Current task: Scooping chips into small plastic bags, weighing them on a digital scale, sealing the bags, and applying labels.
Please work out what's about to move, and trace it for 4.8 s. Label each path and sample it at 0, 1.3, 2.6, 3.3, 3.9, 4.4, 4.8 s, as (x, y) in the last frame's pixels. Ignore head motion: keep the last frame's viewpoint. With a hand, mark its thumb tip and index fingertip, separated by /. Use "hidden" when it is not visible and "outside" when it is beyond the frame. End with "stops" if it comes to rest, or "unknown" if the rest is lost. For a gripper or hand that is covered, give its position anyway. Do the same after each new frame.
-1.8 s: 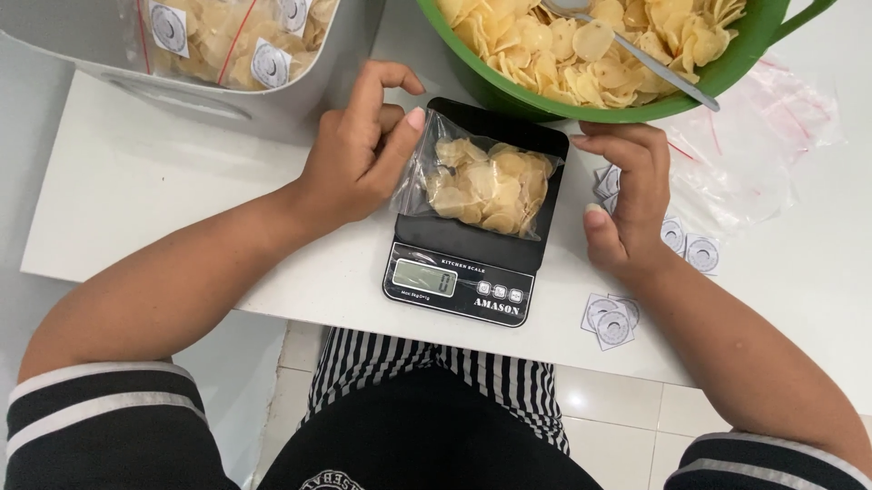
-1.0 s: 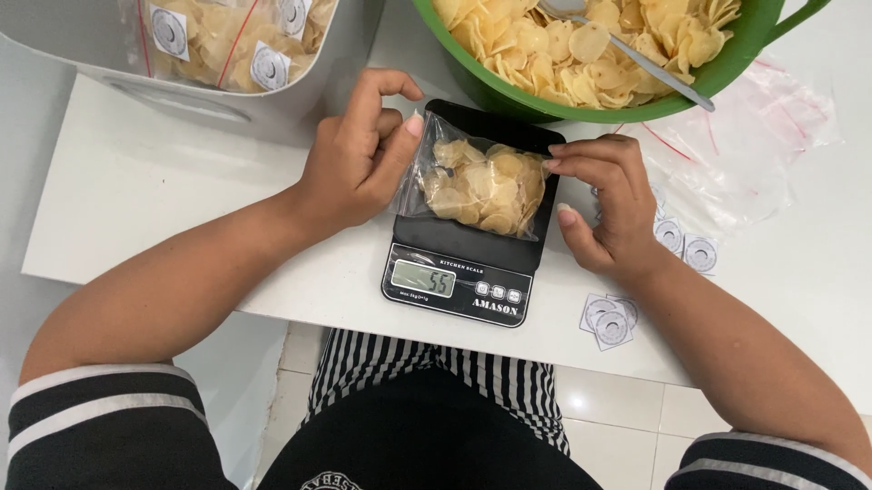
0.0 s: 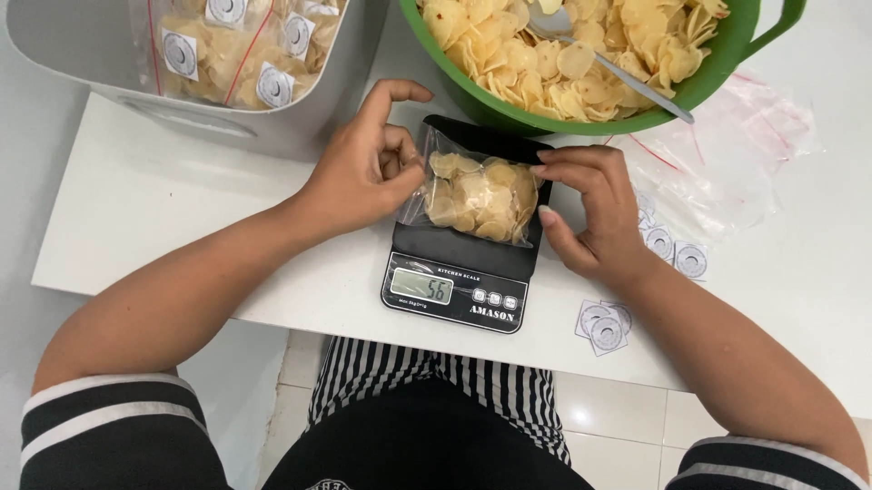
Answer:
clear zip bag of chips: (476, 193) (501, 196) (491, 202) (491, 220) (476, 188) (475, 200) (493, 199)
left hand: (417, 168)/(428, 107) (522, 181)/(475, 128) (495, 247)/(529, 197) (498, 259)/(530, 211) (487, 222)/(524, 169) (483, 239)/(513, 174) (505, 179)/(516, 167)
right hand: (546, 207)/(542, 171) (546, 171)/(533, 160) (635, 171)/(572, 170) (558, 197)/(549, 175) (615, 75)/(622, 15) (529, 180)/(528, 132) (537, 166)/(584, 118)

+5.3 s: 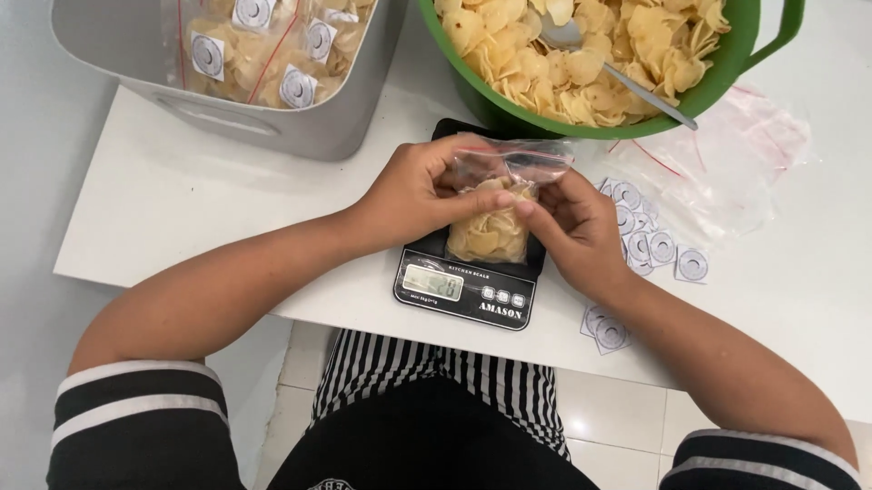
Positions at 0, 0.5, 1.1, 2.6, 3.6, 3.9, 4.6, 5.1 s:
clear zip bag of chips: (496, 211) (488, 219) (486, 203) (491, 201) (485, 165) (482, 177) (501, 195) (476, 186)
square paper label with round logo: hidden hidden hidden hidden hidden (610, 212) (546, 188) (490, 167)
left hand: (509, 200)/(508, 168) (490, 181)/(487, 163) (484, 158)/(482, 120) (475, 140)/(471, 125) (454, 119)/(462, 131) (461, 159)/(472, 157) (455, 175)/(459, 166) (471, 177)/(472, 97)
right hand: (520, 202)/(516, 167) (519, 183)/(509, 167) (535, 167)/(526, 151) (643, 148)/(589, 156) (613, 229)/(624, 211) (618, 228)/(623, 213) (526, 169)/(522, 167) (518, 170)/(497, 163)

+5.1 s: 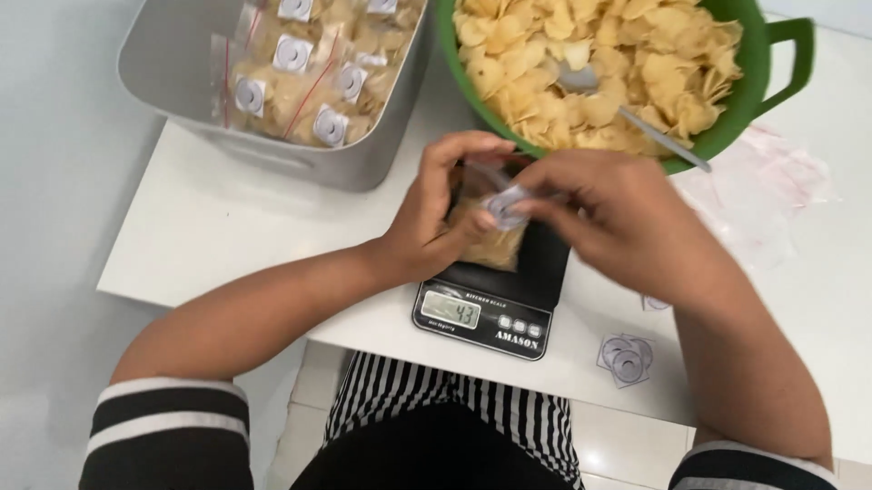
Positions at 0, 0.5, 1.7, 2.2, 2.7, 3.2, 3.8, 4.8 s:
clear zip bag of chips: (492, 225) (519, 201) (513, 206) (500, 219) (508, 248) (508, 250) (509, 260) (509, 257)
square paper label with round logo: (505, 207) (550, 194) (527, 226) (503, 241) (517, 270) (516, 258) stops
left hand: (488, 218)/(489, 145) (524, 256)/(507, 133) (518, 254)/(512, 148) (516, 249)/(521, 172) (519, 268)/(519, 195) (520, 235)/(529, 193) (521, 234)/(534, 208) (515, 228)/(519, 211)
right hand: (531, 210)/(512, 203) (555, 193)/(564, 204) (539, 210)/(554, 206) (514, 214)/(529, 178) (533, 233)/(524, 215) (526, 237)/(523, 208) (534, 230)/(537, 211) (524, 224)/(532, 205)

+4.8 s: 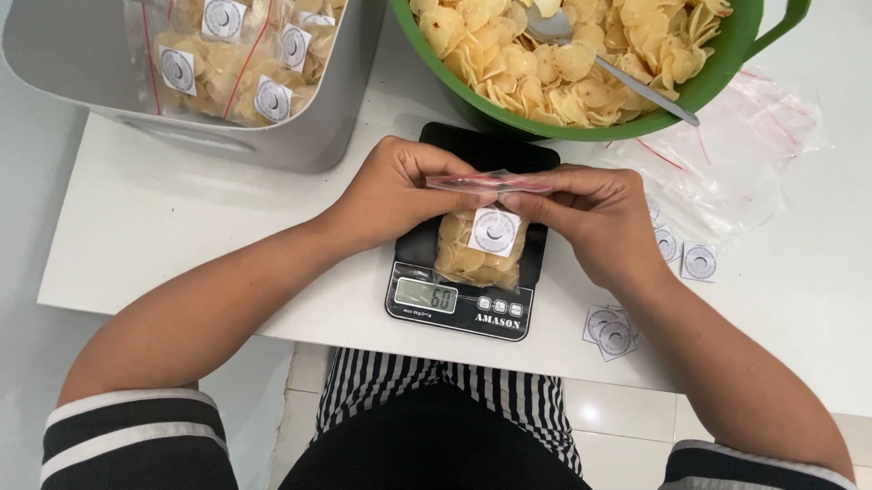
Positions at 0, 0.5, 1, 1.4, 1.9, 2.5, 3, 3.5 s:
clear zip bag of chips: (484, 235) (484, 226) (489, 213) (490, 209) (492, 205) (491, 209) (482, 226) (482, 229)
left hand: (488, 204)/(492, 183) (487, 177)/(499, 155) (477, 154)/(496, 142) (467, 137)/(492, 136) (463, 142)/(471, 135) (470, 141)/(469, 137) (490, 171)/(494, 156) (490, 176)/(493, 165)
right hand: (497, 198)/(505, 176) (519, 188)/(520, 165) (531, 164)/(530, 153) (545, 155)/(543, 155) (547, 156)/(551, 152) (541, 160)/(549, 157) (513, 176)/(519, 174) (504, 174)/(505, 170)

